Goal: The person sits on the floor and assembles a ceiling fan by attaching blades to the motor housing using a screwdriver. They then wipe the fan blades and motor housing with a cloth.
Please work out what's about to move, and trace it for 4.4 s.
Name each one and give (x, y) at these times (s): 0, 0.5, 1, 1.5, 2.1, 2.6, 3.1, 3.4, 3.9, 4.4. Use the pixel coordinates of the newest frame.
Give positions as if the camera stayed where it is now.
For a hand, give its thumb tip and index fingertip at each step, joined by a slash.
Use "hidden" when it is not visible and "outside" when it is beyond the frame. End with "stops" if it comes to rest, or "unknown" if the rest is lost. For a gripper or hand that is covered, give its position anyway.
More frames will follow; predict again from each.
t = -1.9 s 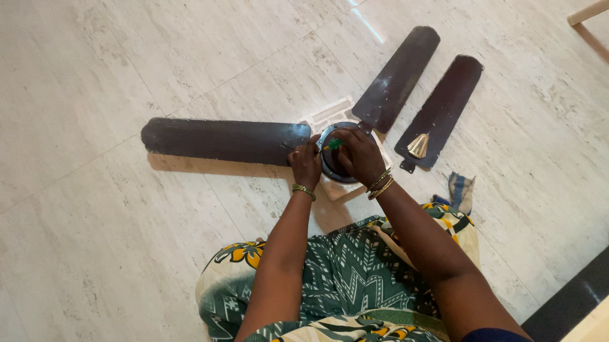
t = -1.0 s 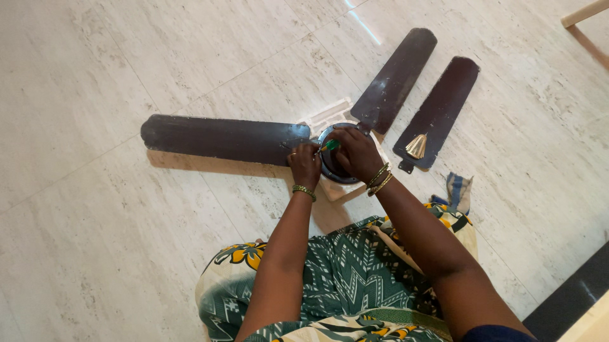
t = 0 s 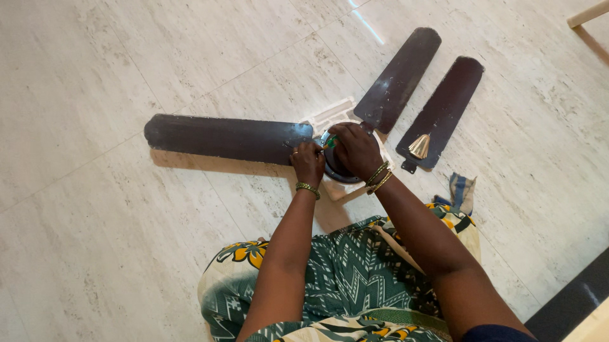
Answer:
right hand: (336, 143)/(332, 132) (335, 143)/(332, 132) (336, 143)/(332, 131) (338, 147)/(328, 129) (330, 143)/(322, 129) (328, 144)/(319, 130) (327, 147)/(321, 130) (333, 142)/(322, 130) (331, 142)/(326, 130) (338, 139)/(329, 128)

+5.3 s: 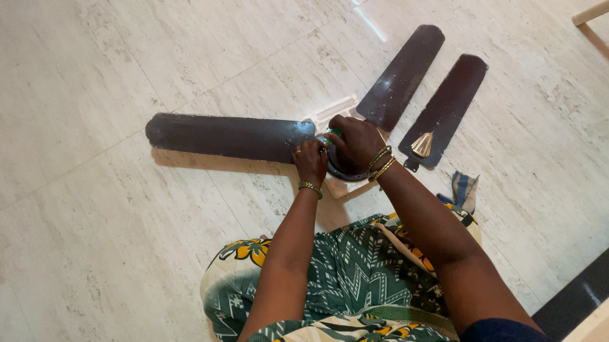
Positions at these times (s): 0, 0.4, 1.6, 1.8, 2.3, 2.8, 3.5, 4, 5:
left hand: (325, 151)/(321, 146) (327, 149)/(322, 138) (329, 143)/(327, 131) (328, 144)/(327, 128) (329, 143)/(326, 135) stops

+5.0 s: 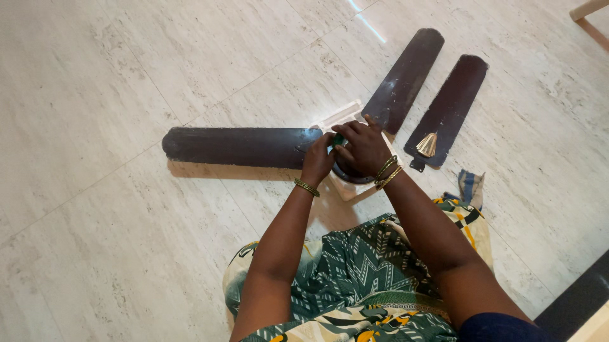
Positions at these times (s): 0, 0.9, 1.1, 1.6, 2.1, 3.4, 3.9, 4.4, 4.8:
green-handled screwdriver: (338, 140) (340, 138) (340, 138) (341, 139) (341, 139) (359, 203) (357, 208) stops
left hand: (338, 146)/(335, 137) (339, 148)/(336, 138) (338, 147)/(337, 137) (340, 147)/(336, 138) (342, 146)/(335, 137) (364, 228)/(355, 224) (386, 257)/(381, 254) (407, 244)/(402, 229) (365, 188)/(342, 174)
right hand: (336, 148)/(335, 130) (335, 143)/(349, 135) (338, 145)/(340, 127) (339, 144)/(343, 134) (340, 145)/(343, 134) (367, 192)/(368, 191) (363, 206)/(368, 193) (392, 186)/(394, 176) (391, 155)/(402, 143)

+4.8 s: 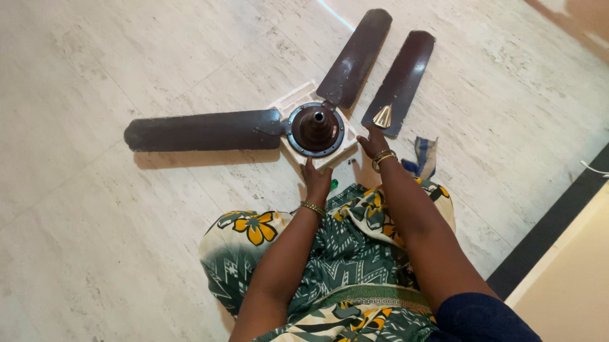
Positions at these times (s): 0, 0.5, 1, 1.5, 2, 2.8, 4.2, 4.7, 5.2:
ceiling fan motor with two blades: (315, 129) (315, 128) (316, 129) (317, 128) (317, 123) (316, 116) stops
brown fan blade with gold ornament: (401, 83) (401, 83) (401, 83) (401, 83) (401, 83) (405, 81) (390, 117) (385, 108) (386, 101)
left hand: (331, 169)/(309, 159) (323, 170)/(300, 168) (324, 170)/(300, 167) (328, 173)/(304, 167) (334, 172)/(314, 162) (332, 172)/(329, 164) (355, 175)/(351, 149) (345, 162)/(346, 145) (325, 146)/(332, 141)
right hand: (354, 137)/(364, 124) (351, 133)/(355, 126) (352, 136)/(355, 138) (352, 131)/(355, 128) (352, 130)/(361, 116) (374, 121)/(379, 109) (387, 147)/(405, 123) (391, 138)/(404, 125) (402, 135)/(413, 137)

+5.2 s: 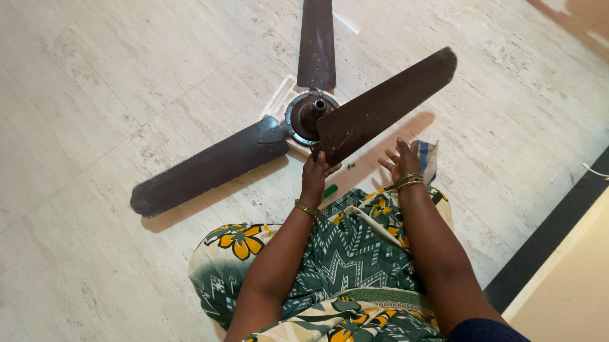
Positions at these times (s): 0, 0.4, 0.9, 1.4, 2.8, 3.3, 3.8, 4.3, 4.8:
brown fan blade with gold ornament: (383, 106) (399, 105) (427, 134) (450, 138) (440, 140) (445, 133) (443, 136) (442, 142) (439, 150)
left hand: (321, 153)/(328, 146) (317, 150)/(329, 148) (330, 159)/(332, 152) (338, 174)/(341, 170) (347, 205)/(345, 204) (350, 221)/(350, 219) (293, 190)/(285, 186) (308, 205)/(305, 205) (318, 195)/(315, 192)
right hand: (399, 140)/(411, 141) (401, 134)/(385, 133) (444, 138)/(440, 134) (459, 144)/(452, 140) (447, 147)/(448, 144) (446, 140)/(449, 137) (448, 141)/(452, 141) (452, 149)/(453, 149) (448, 160)/(445, 159)

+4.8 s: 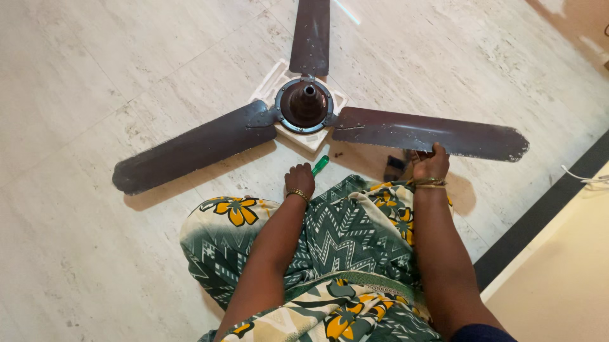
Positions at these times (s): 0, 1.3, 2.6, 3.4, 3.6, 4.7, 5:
brown fan blade with gold ornament: (429, 134) (424, 141) (416, 152) (411, 160) stops
left hand: (309, 174)/(306, 171) (328, 143)/(334, 139) (336, 139)/(342, 140) (336, 140)/(340, 138) (336, 139)/(341, 139) (339, 140)/(340, 142) (341, 142)/(342, 145)
right hand: (437, 143)/(434, 142) (425, 153)/(422, 152) (401, 166)/(395, 164) (337, 159)/(339, 157) (333, 158)/(334, 153) (342, 171)/(343, 167) (349, 170)/(349, 165)

